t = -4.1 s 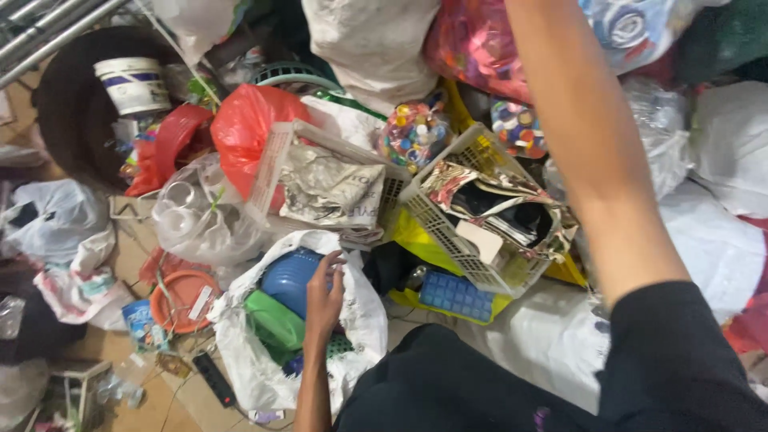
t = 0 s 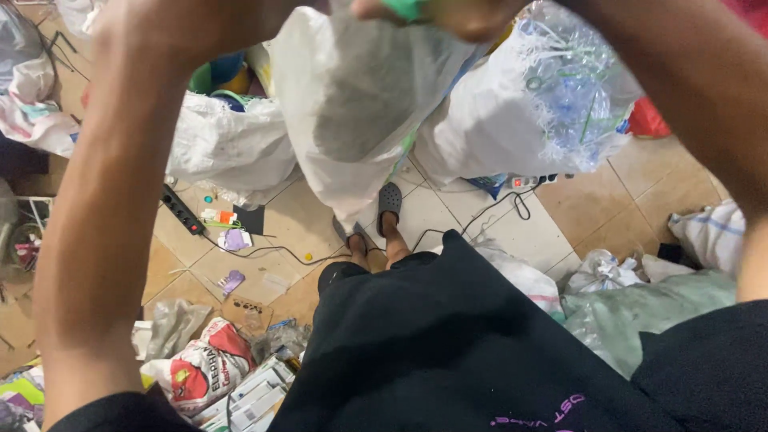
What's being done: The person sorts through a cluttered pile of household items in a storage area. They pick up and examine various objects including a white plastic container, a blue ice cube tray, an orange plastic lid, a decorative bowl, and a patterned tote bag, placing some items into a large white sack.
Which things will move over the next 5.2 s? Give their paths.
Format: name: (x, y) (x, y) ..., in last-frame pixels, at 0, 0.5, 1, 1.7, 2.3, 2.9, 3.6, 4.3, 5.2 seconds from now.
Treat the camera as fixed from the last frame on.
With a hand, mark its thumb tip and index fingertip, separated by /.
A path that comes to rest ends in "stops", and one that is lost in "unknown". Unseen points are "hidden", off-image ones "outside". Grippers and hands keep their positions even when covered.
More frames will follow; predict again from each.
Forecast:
translucent white plastic bag of items: hidden hidden hidden (347, 168) (343, 162) (340, 149) (348, 156) (373, 126) (376, 138)
green plastic bag: hidden hidden hidden (401, 113) (385, 155) (383, 104) (381, 154) (370, 149) (365, 144)

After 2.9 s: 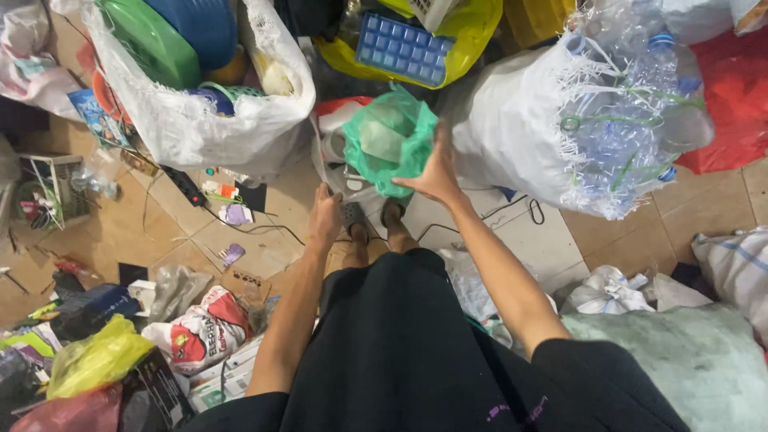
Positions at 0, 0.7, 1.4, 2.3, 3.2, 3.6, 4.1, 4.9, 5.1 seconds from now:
translucent white plastic bag of items: (346, 162) (354, 169) (382, 140) (386, 147) (360, 167) (366, 162) (392, 158) (374, 149) (374, 149)
green plastic bag: (389, 140) (387, 181) (375, 175) (370, 168) (380, 176) (389, 167) (421, 142) (429, 105) (429, 105)
left hand: (336, 206)/(342, 197) (341, 226)/(344, 221) (342, 175)/(341, 162) (333, 172)/(329, 172) (313, 188)/(314, 199) (332, 189)/(331, 193) (347, 176)/(349, 175) (344, 168)/(379, 158) (327, 190)/(365, 164)
right hand: (393, 180)/(443, 121) (411, 199)/(409, 167) (387, 197)/(397, 171) (380, 198)/(390, 180) (434, 167)/(459, 160) (433, 181)/(434, 181) (448, 163)/(467, 156) (347, 200)/(340, 167) (371, 184)/(362, 156)

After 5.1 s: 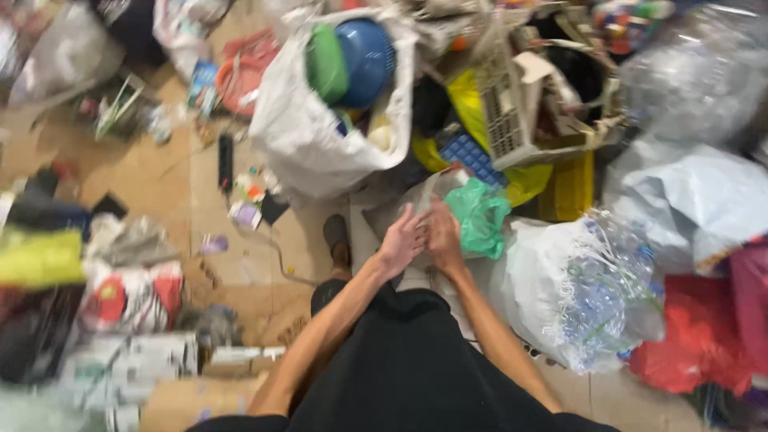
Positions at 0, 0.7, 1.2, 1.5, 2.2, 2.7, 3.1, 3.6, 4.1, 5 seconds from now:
large white woven sack of plasticware: (336, 102) (336, 102) (336, 102) (357, 86) (338, 104) (342, 101) (344, 94) (362, 99) (354, 94) (347, 92)
left hand: (400, 205)/(431, 206) (330, 207)/(333, 190) (257, 157)/(267, 156) (297, 117)/(299, 126) (306, 108)/(304, 115) (284, 105)/(287, 108) (270, 95)/(271, 101) (290, 104)/(291, 108) (303, 106)/(304, 110) (186, 125)/(193, 131)
right hand: (429, 220)/(431, 200) (386, 224)/(389, 215) (321, 138)/(342, 108) (352, 137)/(367, 124) (376, 120)/(410, 119) (401, 133)/(404, 137) (412, 137)/(410, 129) (442, 133)/(443, 138) (416, 113)/(431, 108) (270, 151)/(298, 138)

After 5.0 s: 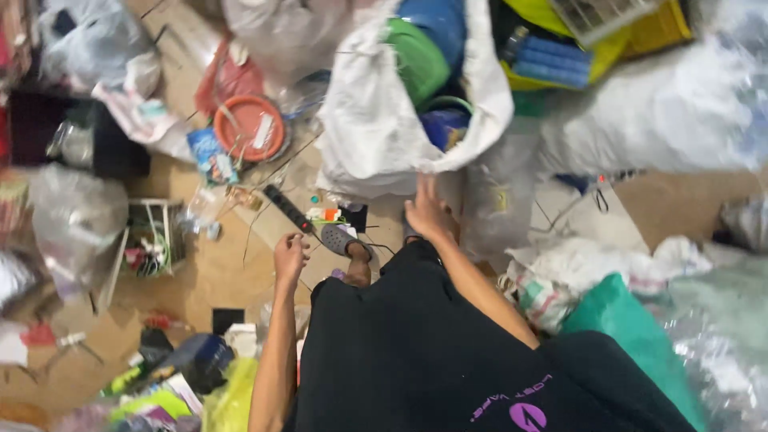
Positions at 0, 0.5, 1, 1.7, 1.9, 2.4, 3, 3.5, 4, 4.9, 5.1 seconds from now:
translucent white plastic bag of items: (498, 192) (498, 192) (498, 192) (496, 207) (489, 198) (549, 174) (554, 213) (549, 232) (544, 185) (521, 156) (533, 148)
green plastic bag: (526, 103) (526, 103) (526, 103) (526, 103) (537, 115) (680, 100) (677, 153) (632, 173) (630, 142) (580, 140) (592, 129)
left hand: (301, 234)/(304, 233) (457, 186)/(452, 187) (518, 169)/(513, 171) (492, 157)/(487, 161) (495, 150)/(490, 155) (520, 155)/(502, 160) (549, 143)/(534, 148) (534, 184)/(527, 178) (552, 132)/(547, 131) (546, 96)/(539, 92) (550, 90)/(542, 82)
right hand: (409, 200)/(423, 169) (493, 195)/(482, 199) (572, 190)/(575, 183) (491, 166)/(492, 162) (488, 175)/(491, 177) (582, 208)/(580, 208) (601, 263)/(599, 250) (609, 263)/(609, 252) (588, 217)/(592, 209) (549, 182)/(551, 177) (565, 181)/(567, 176)

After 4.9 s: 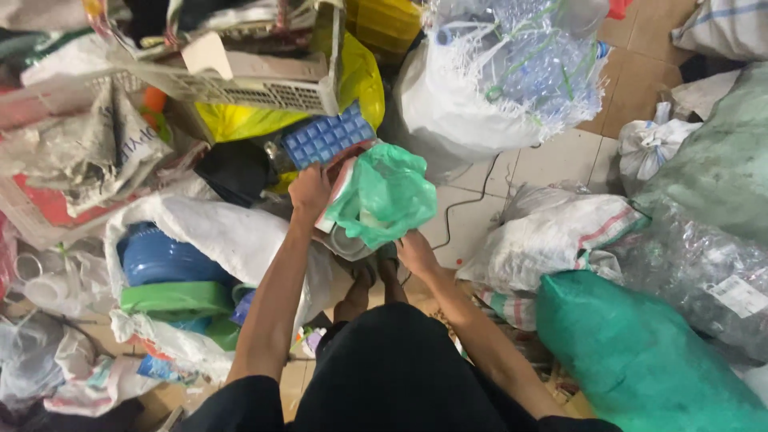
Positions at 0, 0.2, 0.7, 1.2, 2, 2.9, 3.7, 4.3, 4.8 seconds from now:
green plastic bag: (384, 194) (384, 179) (378, 179) stops
blue ice cube tray: (329, 136) (329, 136) (329, 136) (329, 136) (329, 136) (329, 136) (329, 136) (321, 138) (264, 166)
left hand: (326, 171)/(318, 169) (322, 168)/(311, 163) (346, 242)/(328, 222) (366, 279)/(371, 282) (260, 392)/(263, 380) (235, 347)/(235, 342) (245, 292)/(247, 284) (250, 277)/(254, 268) (241, 285)/(245, 274)
right hand: (395, 239)/(396, 230) (403, 236)/(403, 228) (448, 255)/(448, 239) (426, 245)/(406, 241) (315, 357)/(304, 350) (325, 274)/(319, 274) (298, 159)/(301, 160) (301, 155)/(304, 159) (290, 159)/(296, 153)

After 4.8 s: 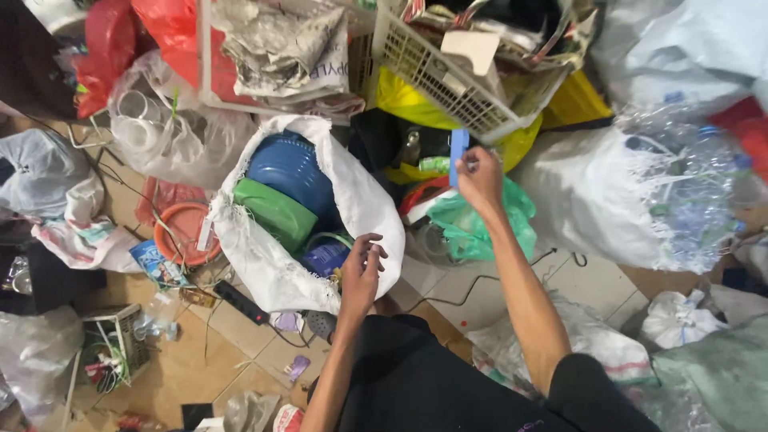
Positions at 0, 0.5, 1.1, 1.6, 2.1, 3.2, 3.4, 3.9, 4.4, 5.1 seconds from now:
blue ice cube tray: (458, 158) (423, 241) (299, 375) (307, 377) outside outside outside outside outside outside
left hand: (377, 246)/(382, 238) (325, 245)/(332, 235) (224, 287)/(254, 244) (202, 302)/(233, 252) (234, 304)/(279, 253) (239, 363)/(267, 305) (210, 361)/(261, 317) (178, 372)/(243, 332) outside/(220, 366) outside/(204, 391)
right hand: (458, 163)/(465, 160) (488, 233)/(481, 226) (413, 314)/(416, 264) (415, 331)/(420, 288) (385, 378)/(423, 340) (370, 373)/(375, 330) (354, 383)/(363, 335) (333, 391)/(363, 340) (333, 393)/(356, 333) (317, 424)/(339, 357)

